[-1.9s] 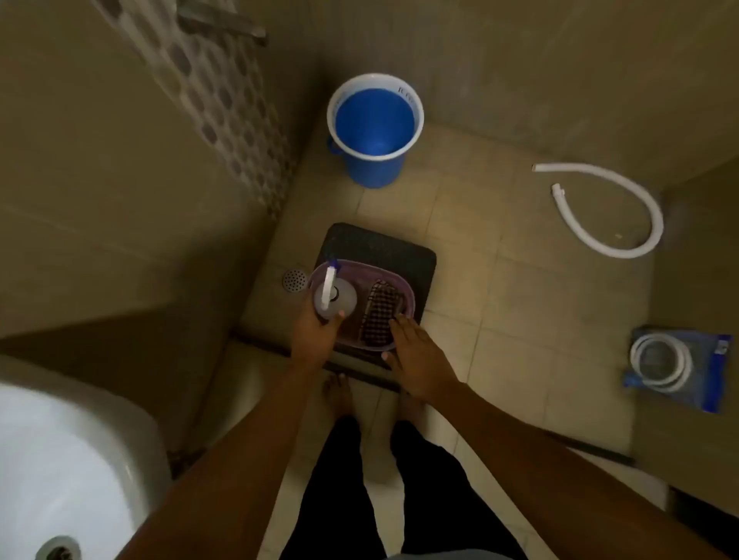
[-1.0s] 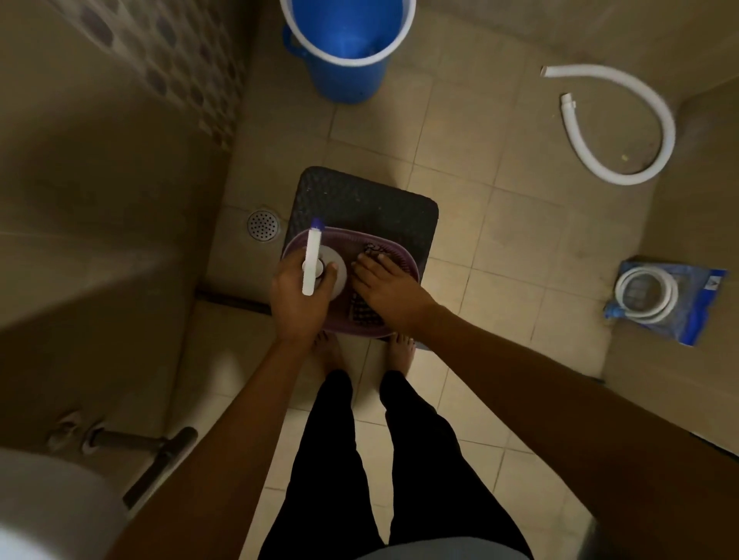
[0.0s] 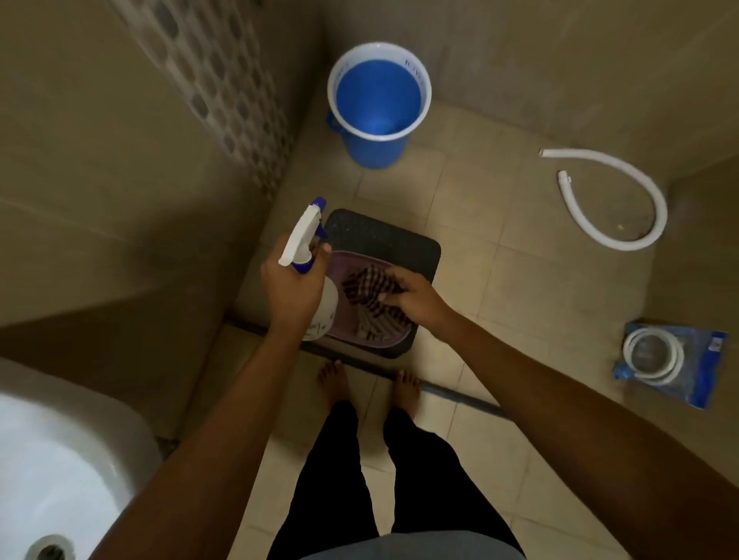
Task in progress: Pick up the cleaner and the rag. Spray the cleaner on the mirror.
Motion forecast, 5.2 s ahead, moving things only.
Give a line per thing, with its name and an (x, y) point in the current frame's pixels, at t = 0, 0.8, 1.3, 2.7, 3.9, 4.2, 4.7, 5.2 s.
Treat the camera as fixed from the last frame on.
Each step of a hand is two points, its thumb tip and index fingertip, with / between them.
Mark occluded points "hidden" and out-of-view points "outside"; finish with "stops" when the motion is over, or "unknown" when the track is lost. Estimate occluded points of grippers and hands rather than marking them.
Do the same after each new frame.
white spray bottle with blue nozzle: (312, 283) (145, 380) outside hidden hidden hidden hidden hidden
brown and purple checkered rag: (373, 291) (292, 254) outside hidden hidden hidden hidden hidden
left hand: (324, 245)/(306, 232) (79, 288)/(72, 261) unknown
right hand: (380, 296)/(376, 281) (294, 237)/(265, 234) outside unknown

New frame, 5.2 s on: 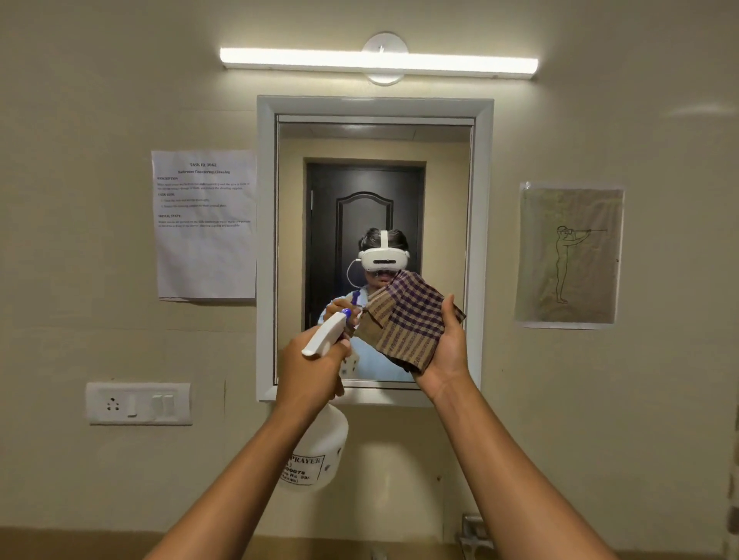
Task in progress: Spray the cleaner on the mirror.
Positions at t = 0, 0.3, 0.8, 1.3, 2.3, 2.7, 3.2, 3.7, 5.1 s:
white spray bottle with blue nozzle: (314, 416) (302, 336) (272, 254) (308, 260) (387, 309) (282, 336) (278, 385) (407, 400) (263, 522)
brown and purple checkered rag: (408, 320) (453, 307) (501, 284) (488, 278) (497, 301) (448, 299) (431, 318) (514, 339) (446, 372)
left hand: (344, 337)/(338, 330) (320, 263)/(315, 256) (282, 185)/(281, 188) (321, 189)/(318, 186) (401, 241)/(411, 239) (291, 268)/(298, 270) (294, 310)/(301, 312) (424, 326)/(431, 329) (277, 432)/(287, 437)
right hand: (443, 294)/(414, 301) (481, 286)/(455, 283) (538, 260)/(502, 257) (527, 257)/(487, 255) (531, 278)/(499, 275) (476, 275)/(450, 274) (462, 295)/(436, 293) (545, 314)/(512, 309) (472, 347)/(442, 344)

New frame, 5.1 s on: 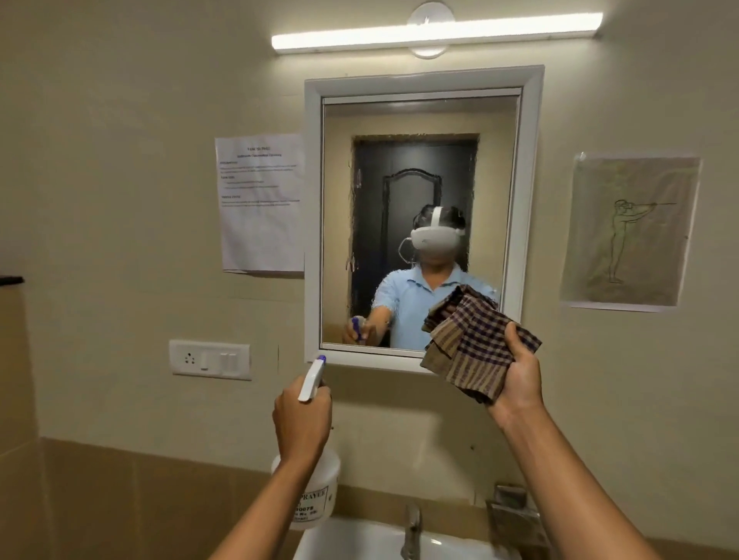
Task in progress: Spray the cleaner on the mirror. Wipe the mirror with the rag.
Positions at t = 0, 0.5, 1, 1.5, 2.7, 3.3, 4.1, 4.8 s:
white spray bottle with blue nozzle: (308, 460) (410, 459) (472, 473) (400, 494) outside outside outside outside
brown and purple checkered rag: (478, 345) (562, 368) (609, 382) (533, 420) outside outside outside outside
left hand: (320, 388)/(329, 393) (423, 390)/(428, 401) (482, 405)/(491, 414) (411, 426)/(417, 432) outside outside outside outside
right hand: (505, 323)/(475, 319) (597, 344)/(561, 335) (648, 358)/(607, 352) (564, 396)/(533, 392) outside outside outside outside

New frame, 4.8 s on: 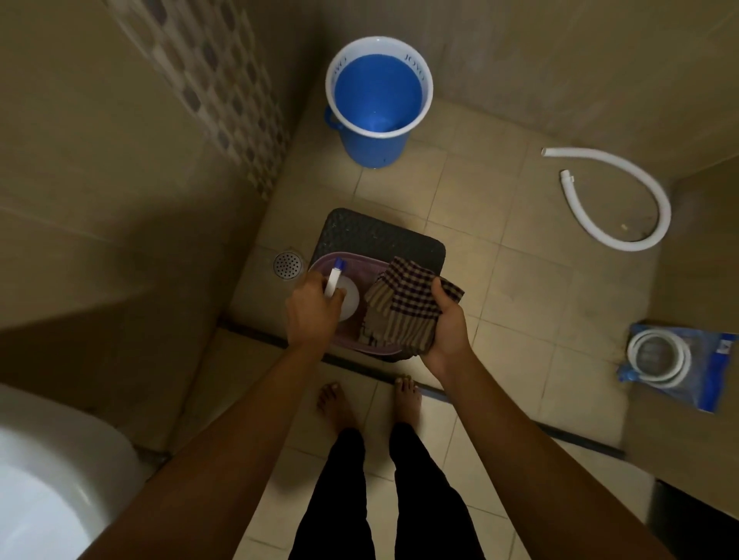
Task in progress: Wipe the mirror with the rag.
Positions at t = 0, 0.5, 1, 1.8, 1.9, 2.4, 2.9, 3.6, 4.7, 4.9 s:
white spray bottle with blue nozzle: (341, 293) (340, 338) hidden hidden hidden hidden hidden hidden hidden hidden
brown and purple checkered rag: (408, 305) (400, 288) (87, 393) hidden hidden hidden hidden hidden hidden hidden
left hand: (342, 290)/(327, 284) (315, 311)/(266, 260) outside unknown
right hand: (433, 284)/(409, 284) (416, 260)/(383, 260) (39, 360)/(28, 345) unknown

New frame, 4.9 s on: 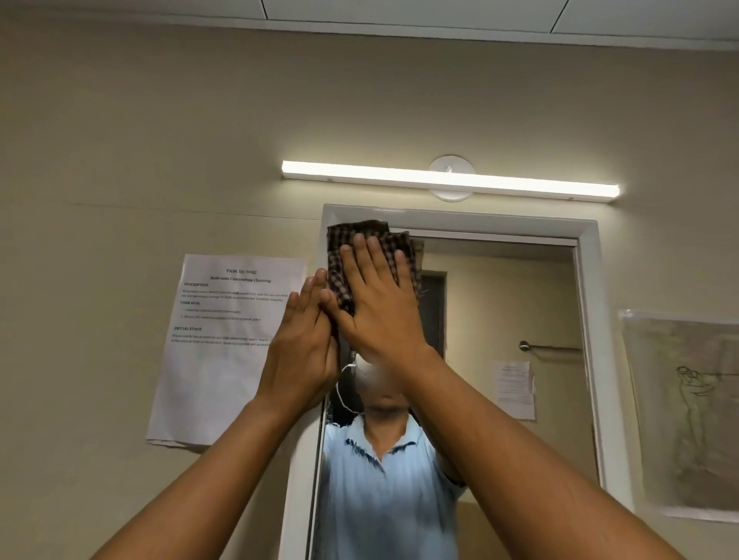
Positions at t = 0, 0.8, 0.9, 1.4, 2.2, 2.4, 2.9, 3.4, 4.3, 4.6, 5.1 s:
brown and purple checkered rag: (371, 266) (537, 285) (552, 304) (528, 320) (364, 324) (366, 375) (446, 361) (557, 368) (366, 379) (361, 445) (472, 404)
left hand: (333, 329)/(332, 282) (334, 341)/(327, 291) (332, 345)/(326, 294) (324, 369)/(324, 316) (321, 379)/(318, 328) (320, 395)/(318, 341) (310, 417)/(316, 359) (313, 424)/(317, 365) (313, 442)/(313, 385) (306, 447)/(306, 389) (310, 451)/(307, 395)
right hand: (327, 291)/(348, 242) (502, 311)/(517, 262) (514, 328)/(533, 280) (482, 343)/(511, 298) (326, 361)/(346, 303) (331, 411)/(344, 350) (416, 395)/(422, 338) (513, 397)/(533, 343) (315, 416)/(344, 354) (321, 488)/(335, 415) (439, 436)/(448, 378)

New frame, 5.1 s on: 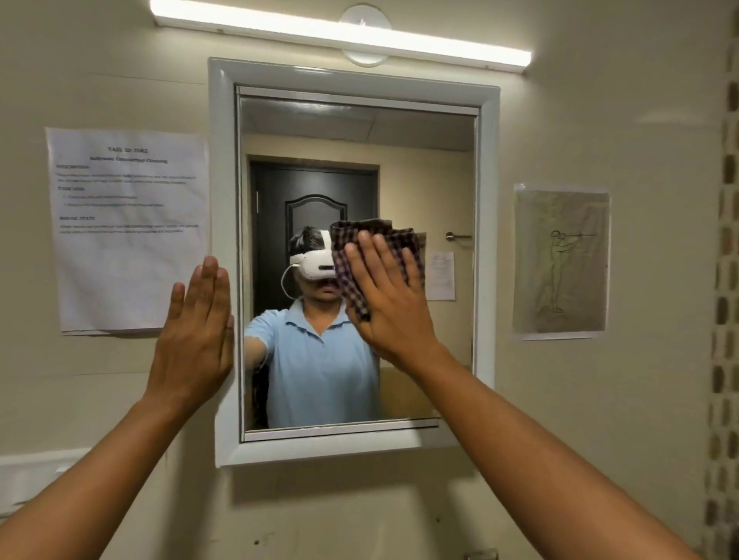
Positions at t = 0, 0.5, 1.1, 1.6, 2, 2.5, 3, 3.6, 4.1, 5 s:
brown and purple checkered rag: (376, 267) (446, 300) (288, 283) (273, 342) (331, 367) (448, 342) (430, 362) (418, 364) (278, 358) (389, 432)
left hand: (230, 317)/(220, 271) (235, 333)/(225, 287) (230, 352)/(225, 305) (223, 366)/(223, 313) (230, 378)/(222, 326) (233, 383)/(222, 331) (234, 381)/(221, 331) (231, 381)/(220, 333) (222, 391)/(222, 342) (222, 394)/(221, 344)
right hand: (347, 294)/(357, 247) (406, 321)/(436, 278) (239, 313)/(268, 261) (232, 373)/(251, 319) (317, 399)/(311, 350) (410, 365)/(438, 322) (379, 380)/(425, 341) (370, 387)/(409, 344) (231, 388)/(254, 335) (376, 468)/(370, 415)

